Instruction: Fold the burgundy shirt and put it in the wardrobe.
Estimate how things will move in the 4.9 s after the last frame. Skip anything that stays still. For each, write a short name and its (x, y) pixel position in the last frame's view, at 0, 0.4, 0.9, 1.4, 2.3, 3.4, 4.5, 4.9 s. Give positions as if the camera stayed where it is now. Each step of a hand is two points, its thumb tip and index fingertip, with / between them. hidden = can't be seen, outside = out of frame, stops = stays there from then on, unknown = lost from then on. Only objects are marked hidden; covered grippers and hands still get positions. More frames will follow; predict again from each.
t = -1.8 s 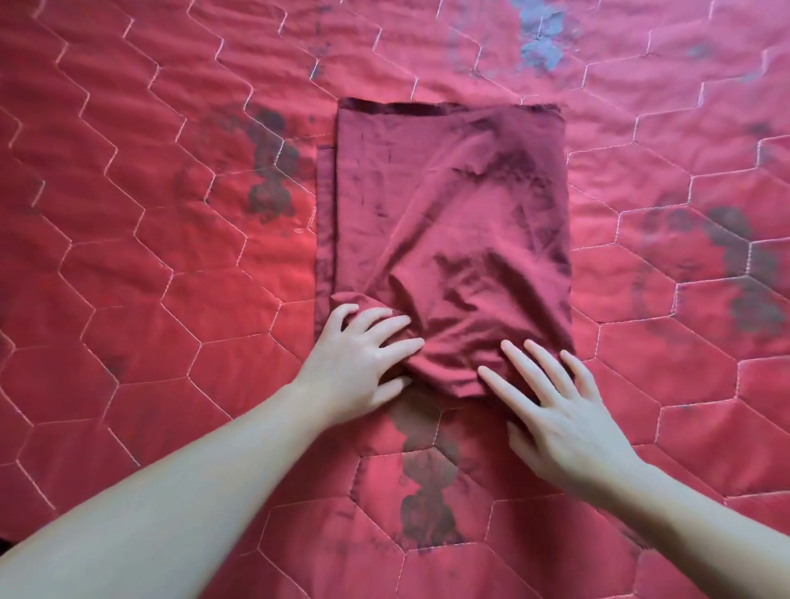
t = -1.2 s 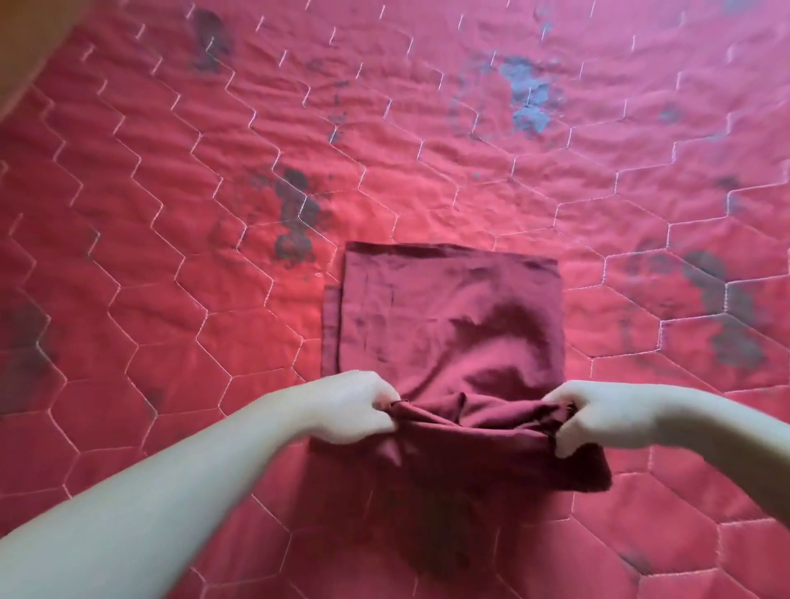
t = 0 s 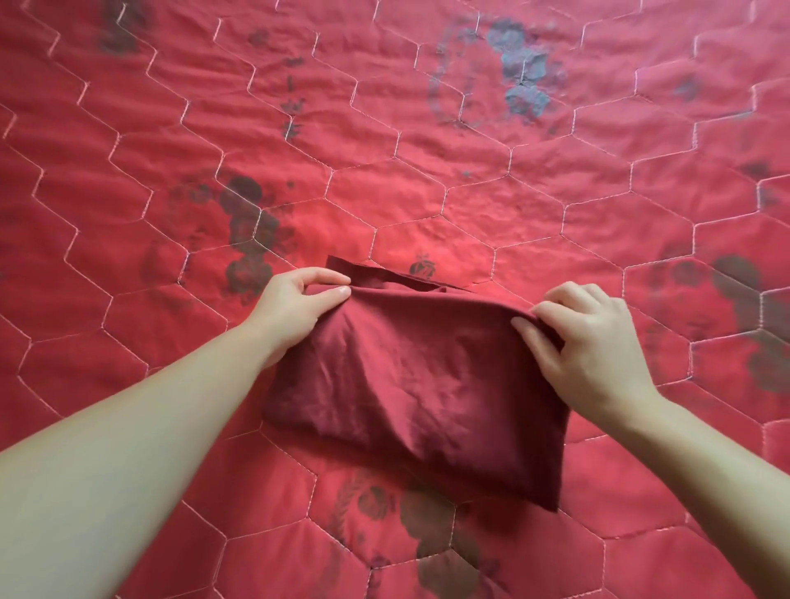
burgundy shirt: (422, 377) (420, 365) (422, 361) (430, 357) (439, 409) (406, 410) (429, 412) hidden
left hand: (351, 288)/(352, 283) (355, 254)/(350, 260) (462, 364)/(464, 313) (492, 427)/(493, 374) (461, 485)/(480, 471) (334, 398)/(329, 416) (364, 401)/(358, 414) unknown
right hand: (519, 317)/(538, 333) (517, 296)/(539, 332) (473, 378)/(485, 327) (559, 378)/(591, 374) (620, 480)/(590, 377) (443, 358)/(453, 371) (456, 354)/(466, 373) unknown

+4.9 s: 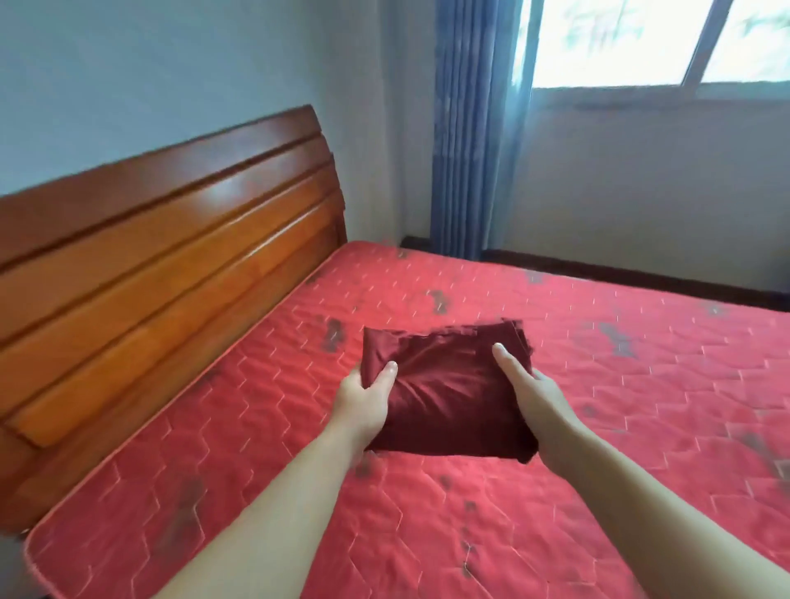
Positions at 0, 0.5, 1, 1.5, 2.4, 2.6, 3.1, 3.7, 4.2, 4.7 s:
burgundy shirt: (449, 390) outside hidden hidden hidden hidden hidden hidden hidden hidden
left hand: (392, 363)/(395, 371) outside/(91, 348) unknown
right hand: (486, 351)/(480, 373) (177, 313)/(288, 281) unknown

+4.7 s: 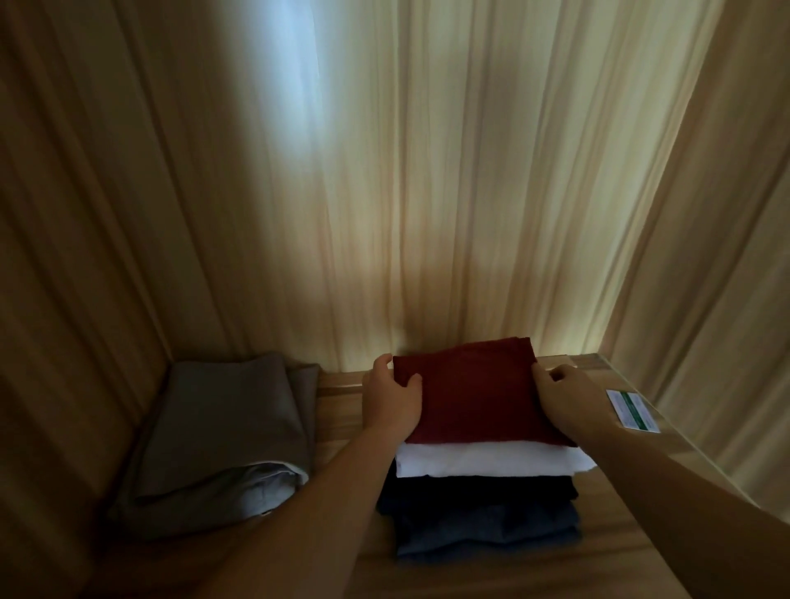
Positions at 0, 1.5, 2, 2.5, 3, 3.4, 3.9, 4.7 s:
burgundy shirt: (475, 393) (373, 591) (373, 591) (373, 591) (373, 591) (373, 591) hidden hidden
sliding wardrobe door with white latch: hidden hidden hidden hidden hidden hidden outside (496, 441)

